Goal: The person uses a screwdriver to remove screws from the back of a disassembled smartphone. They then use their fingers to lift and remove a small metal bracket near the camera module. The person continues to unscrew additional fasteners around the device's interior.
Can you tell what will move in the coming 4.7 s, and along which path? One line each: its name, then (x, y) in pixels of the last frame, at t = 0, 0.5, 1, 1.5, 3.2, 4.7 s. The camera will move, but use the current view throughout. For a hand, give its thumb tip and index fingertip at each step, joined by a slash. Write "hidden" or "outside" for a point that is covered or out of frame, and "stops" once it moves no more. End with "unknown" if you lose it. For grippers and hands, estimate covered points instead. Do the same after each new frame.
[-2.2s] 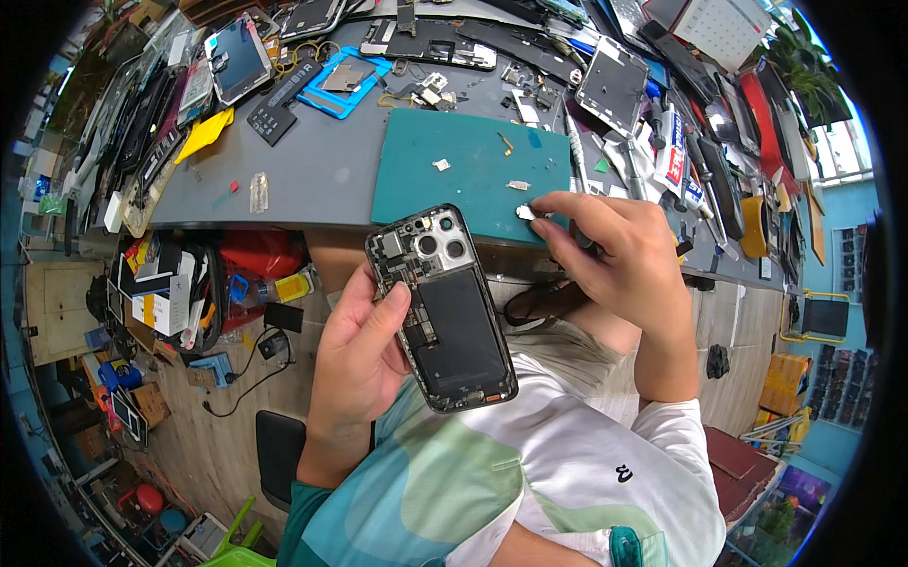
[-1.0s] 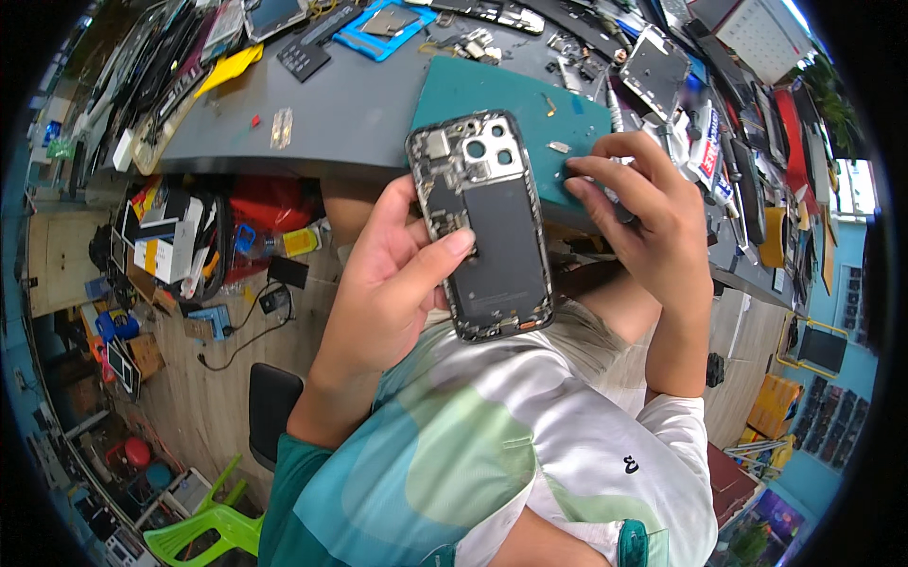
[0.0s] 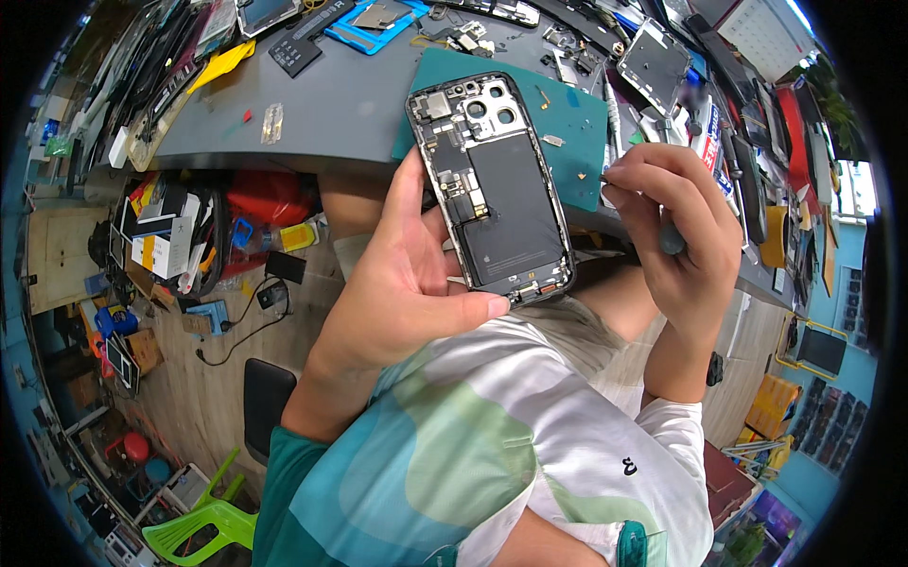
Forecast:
opened smartphone chassis: (490, 191) (379, 158) (434, 166) (448, 170) (440, 168) (457, 163)
dark precision screwdriver: (670, 235) (624, 218) (617, 171) (616, 167) (643, 214) (578, 295)
small black and silver component: (606, 179) (567, 171) stops
small oblong metal bracket: (552, 140) (552, 140) (551, 139) (551, 141) (559, 189) (491, 281)
left hand: (508, 306)/(451, 137) (416, 266)/(345, 121) (463, 278)/(386, 122) (472, 283)/(404, 119) (465, 274)/(382, 122) (478, 270)/(409, 117)
right hand: (615, 196)/(618, 172) (580, 189)/(579, 170) (573, 153)/(578, 134) (572, 151)/(579, 139) (584, 207)/(585, 189) (534, 278)/(515, 265)

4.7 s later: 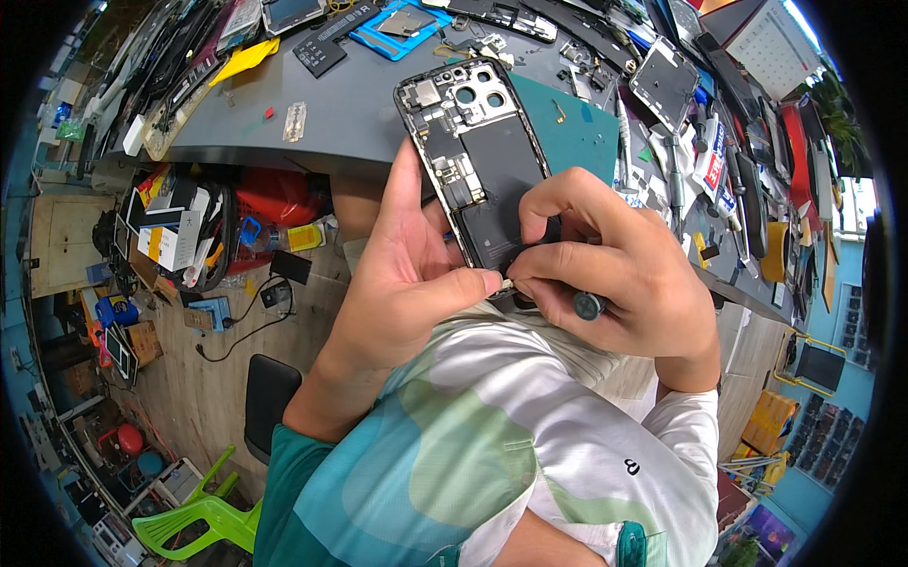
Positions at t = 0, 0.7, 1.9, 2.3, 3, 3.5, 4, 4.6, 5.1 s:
opened smartphone chassis: (477, 170) (476, 170) (476, 175) (471, 173) (485, 178) (490, 175) (500, 177) (512, 176) (508, 178)
dark precision screwdriver: (587, 301) (596, 316) (586, 303) (598, 342) (642, 272) (649, 279) (645, 300) (654, 305) (657, 284)
small oblong metal bracket: (506, 283) (507, 283) (506, 288) (498, 288) (512, 303) (517, 310) (524, 322) (536, 332) (532, 316)
left hand: (494, 273)/(431, 123) (495, 282)/(441, 129) (492, 279)/(429, 125) (490, 280)/(421, 124) (504, 302)/(426, 129) (513, 316)/(436, 129) (512, 331)/(436, 125) (517, 351)/(393, 132) (517, 323)/(452, 131)
right hand: (545, 284)/(529, 269) (558, 287)/(523, 271) (552, 299)/(532, 275) (557, 310)/(524, 280) (553, 320)/(535, 299) (557, 322)/(536, 312) (553, 310)/(546, 333) (548, 313)/(575, 358) (565, 314)/(555, 317)

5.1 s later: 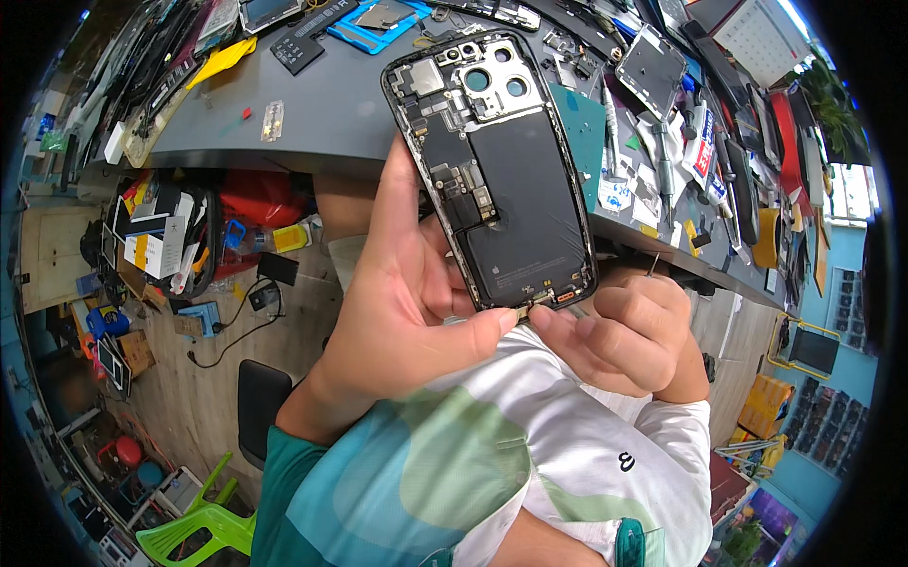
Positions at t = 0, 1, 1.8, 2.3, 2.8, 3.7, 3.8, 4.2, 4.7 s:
opened smartphone chassis: (492, 170) (419, 166) (485, 179) (491, 180) stops
dark precision screwdriver: (650, 275) (632, 216) (598, 333) (593, 341) (595, 344) (616, 353) (614, 356) stops
small black and silver component: hidden (571, 177) (503, 288) (503, 293) (507, 294) (525, 298) stops
left hand: (506, 320)/(433, 123) (453, 285)/(372, 124) (467, 298)/(438, 127) (486, 305)/(448, 127) (498, 293)/(442, 125) (507, 292)/(443, 124) (506, 297)/(445, 127) unknown
right hand: (556, 308)/(546, 312) (588, 196)/(591, 167) (553, 297)/(539, 267) (539, 294)/(520, 271) (561, 312)/(543, 270) (572, 307)/(554, 281) (570, 307)/(553, 284) (558, 306)/(550, 287) (551, 305)/(550, 290)

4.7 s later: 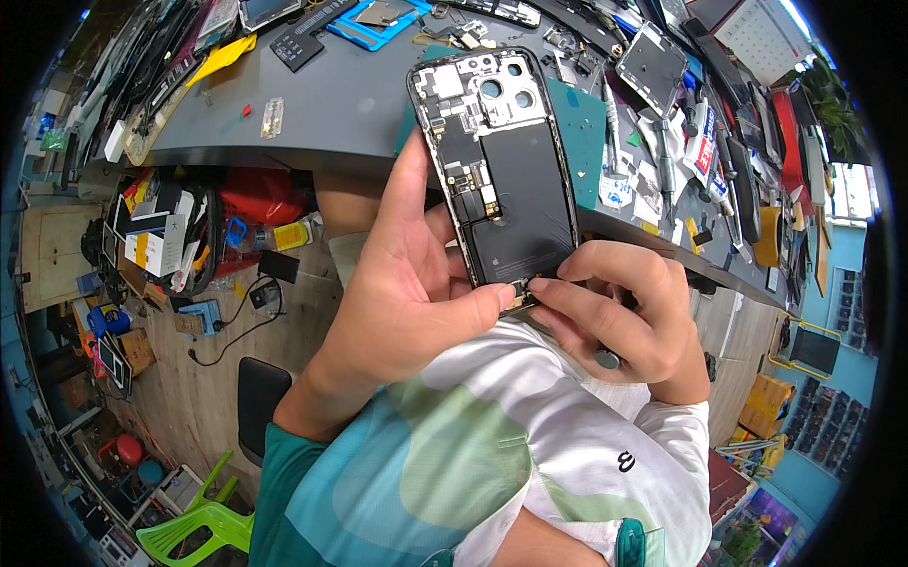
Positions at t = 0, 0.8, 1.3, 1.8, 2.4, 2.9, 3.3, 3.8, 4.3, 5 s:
opened smartphone chassis: (494, 173) (496, 173) (497, 175) (503, 180) (513, 185) (419, 172) (366, 161) (441, 125) (389, 140) (367, 159)
dark precision screwdriver: (609, 353) (604, 360) (660, 269) (665, 277) (670, 279) (661, 332) (678, 164) (658, 150) (638, 138) (645, 131)
small black and silver component: (524, 299) (524, 303) (523, 308) (524, 319) (531, 326) hidden hidden hidden hidden hidden
left hand: (523, 295)/(449, 120) (525, 300)/(446, 121) (521, 306)/(444, 128) (528, 316)/(446, 128) (534, 327)/(456, 133) (447, 273)/(366, 130) (404, 249)/(312, 133) (469, 213)/(385, 88) (392, 226)/(341, 138) (383, 249)/(319, 164)
right hand: (551, 302)/(550, 286) (555, 309)/(552, 291) (569, 321)/(549, 295) (576, 337)/(547, 326) (579, 329)/(557, 324) (587, 272)/(610, 257) (651, 151)/(663, 120) (634, 142)/(635, 96) (627, 137)/(640, 101) (571, 176)/(584, 133)

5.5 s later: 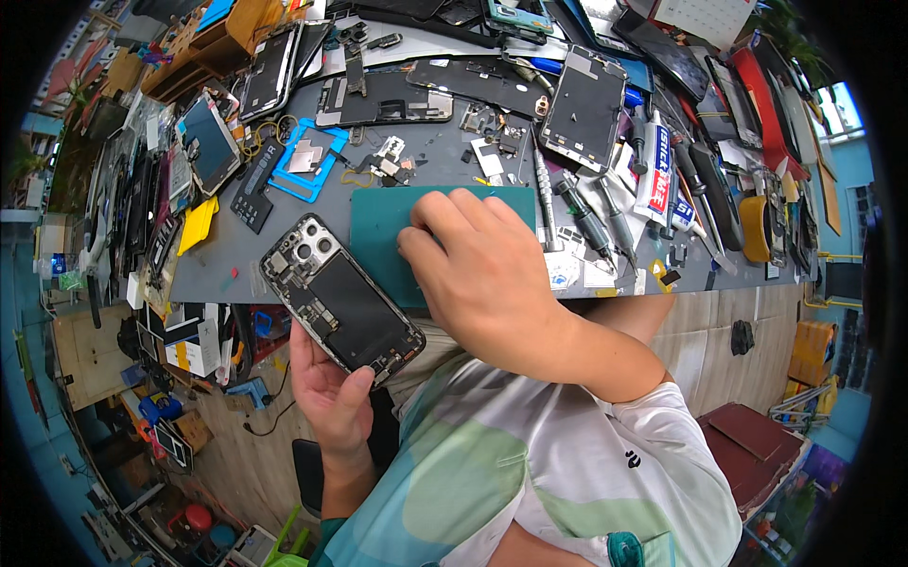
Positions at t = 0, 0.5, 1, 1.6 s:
opened smartphone chassis: (342, 301) (417, 267) stops
small square metal plate: (476, 264) (545, 281) (505, 267) (510, 264)
left hand: (362, 367)/(304, 299) (435, 346)/(363, 266) (431, 344)/(360, 268) (405, 371)/(330, 325)
right hand: (419, 262)/(412, 245) (551, 281)/(557, 266) (522, 281)/(527, 263) (572, 262)/(572, 241)

